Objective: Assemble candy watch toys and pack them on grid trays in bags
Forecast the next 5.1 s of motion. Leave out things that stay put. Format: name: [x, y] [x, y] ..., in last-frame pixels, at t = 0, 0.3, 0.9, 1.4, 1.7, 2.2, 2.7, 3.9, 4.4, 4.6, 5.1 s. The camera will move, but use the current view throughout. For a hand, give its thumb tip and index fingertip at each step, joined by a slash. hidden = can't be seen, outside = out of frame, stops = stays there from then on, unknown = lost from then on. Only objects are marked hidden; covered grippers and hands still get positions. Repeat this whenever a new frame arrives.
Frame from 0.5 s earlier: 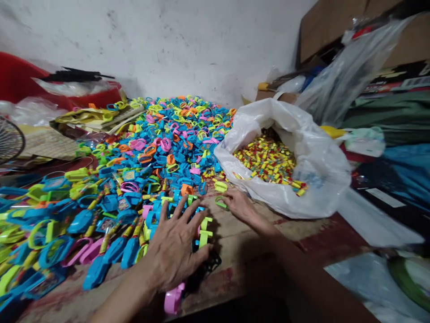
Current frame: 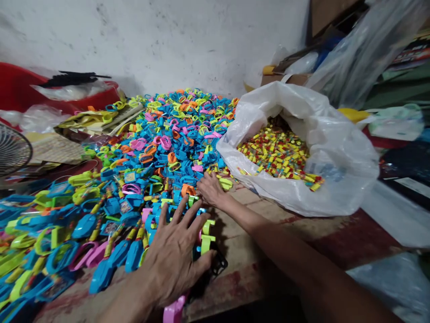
blue candy watch toy: hidden hidden [239, 252] [242, 236] [240, 240] [217, 238] [218, 230] [215, 239] stops
lime green candy watch toy: hidden hidden hidden hidden hidden hidden hidden [93, 302] hidden outside outside
left hand: [210, 248]/[212, 218] [210, 248]/[212, 216] [212, 248]/[213, 216] [213, 241]/[214, 218] [212, 243]/[213, 219] [212, 244]/[213, 220] [220, 237]/[213, 218] [91, 307]/[95, 306] unknown
right hand: [199, 190]/[199, 190] [220, 190]/[215, 190] [239, 226]/[225, 223] [244, 230]/[240, 228] [226, 246]/[225, 253] [217, 245]/[214, 245] [217, 246]/[211, 241] [229, 250]/[225, 245] outside outside outside

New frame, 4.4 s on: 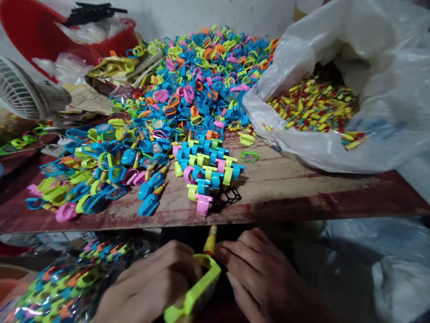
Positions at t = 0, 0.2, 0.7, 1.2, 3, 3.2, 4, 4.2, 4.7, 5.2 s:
lime green candy watch toy: [197, 289] [214, 277] [223, 253] [247, 203] [198, 199] [211, 196] stops
blue candy watch toy: [148, 205] [148, 205] [148, 205] [148, 205] [148, 205] [148, 205] [130, 252] [177, 266] [247, 217] [235, 194]
left hand: [198, 304]/[196, 310] [212, 292]/[219, 298] [216, 239]/[220, 247] [203, 208]/[208, 185] [216, 204]/[190, 176] [187, 209]/[163, 185] [128, 252]/[135, 238] [170, 265]/[181, 251] [231, 243]/[237, 207] [216, 199]/[218, 173]
right hand: [237, 272]/[210, 258] [248, 269]/[231, 271] [234, 263]/[225, 269] [227, 205]/[223, 202] unknown

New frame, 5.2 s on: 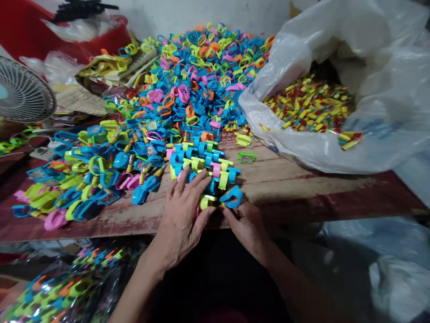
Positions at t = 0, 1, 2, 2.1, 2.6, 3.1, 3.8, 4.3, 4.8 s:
blue candy watch toy: [232, 197] [229, 192] [223, 192] [222, 191] [217, 195] stops
left hand: [211, 205]/[213, 178] [230, 199]/[211, 179] [223, 198]/[211, 180] [221, 197]/[212, 180] [220, 196]/[213, 180] [208, 196]/[212, 179] [210, 196]/[215, 182] [210, 195]/[214, 180] [150, 197]/[144, 184]
right hand: [225, 204]/[224, 210] [220, 207]/[217, 208] [219, 208]/[213, 200] [220, 206]/[214, 201] [230, 207]/[221, 194] [221, 205]/[212, 191] [225, 212]/[224, 212] [222, 205]/[217, 210] [221, 210]/[224, 211]

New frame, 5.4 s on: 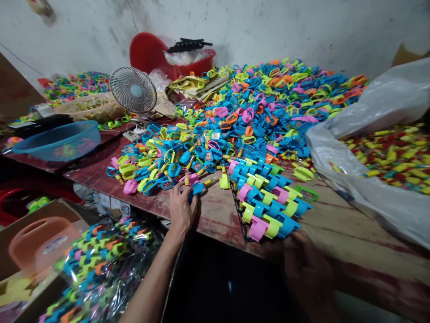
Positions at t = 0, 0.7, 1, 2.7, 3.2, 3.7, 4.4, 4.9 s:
blue candy watch toy: hidden [183, 252] [217, 301] [209, 185] stops
blue candy watch toy: [198, 189] [197, 255] [230, 314] hidden hidden [328, 217] [333, 217] [333, 217]
lime green candy watch toy: hidden hidden hidden hidden [158, 166] [183, 162] [387, 321] [331, 241]
left hand: [195, 193]/[195, 190] [191, 257]/[197, 252] [226, 315]/[240, 290] [163, 165]/[165, 162] [165, 168]/[165, 168] [199, 192]/[190, 182] outside/[356, 297] [296, 224]/[302, 206]
right hand: [289, 240]/[287, 233] [222, 271]/[212, 254] outside unknown

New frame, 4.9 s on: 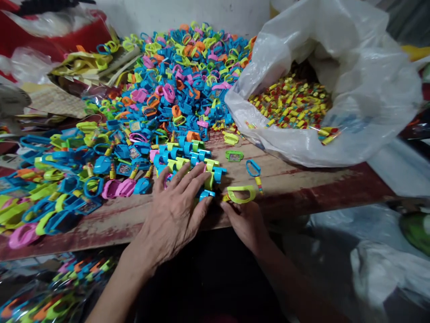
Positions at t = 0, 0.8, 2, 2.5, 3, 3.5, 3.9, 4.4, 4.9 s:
lime green candy watch toy: [241, 194] [220, 192] stops
pink candy watch toy: [111, 189] [111, 189] [110, 187] [128, 190] [192, 201] [267, 194] [243, 193] [230, 183] [229, 183]
left hand: [208, 195]/[213, 174] [222, 190]/[213, 174] [126, 187]/[121, 183] [123, 182]/[115, 184] [182, 204]/[185, 181] [222, 194]/[227, 166] [214, 198]/[224, 168] [234, 184]/[226, 158] [234, 183]/[229, 150]
right hand: [223, 201]/[220, 201] [217, 202]/[212, 201] [240, 199]/[240, 193] [252, 194]/[244, 191] [238, 198]/[222, 171] [245, 194]/[243, 200] [230, 195]/[224, 190] [226, 194]/[220, 195] [225, 195]/[218, 194]

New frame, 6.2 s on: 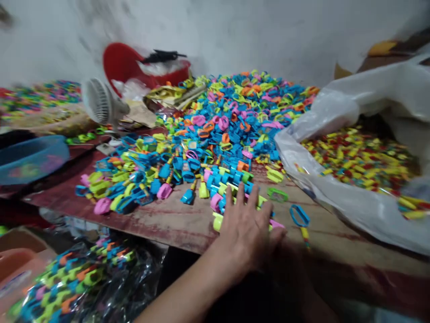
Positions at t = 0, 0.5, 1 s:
left hand: [282, 229]/[268, 206] [235, 229]/[236, 208] [206, 213]/[209, 207]

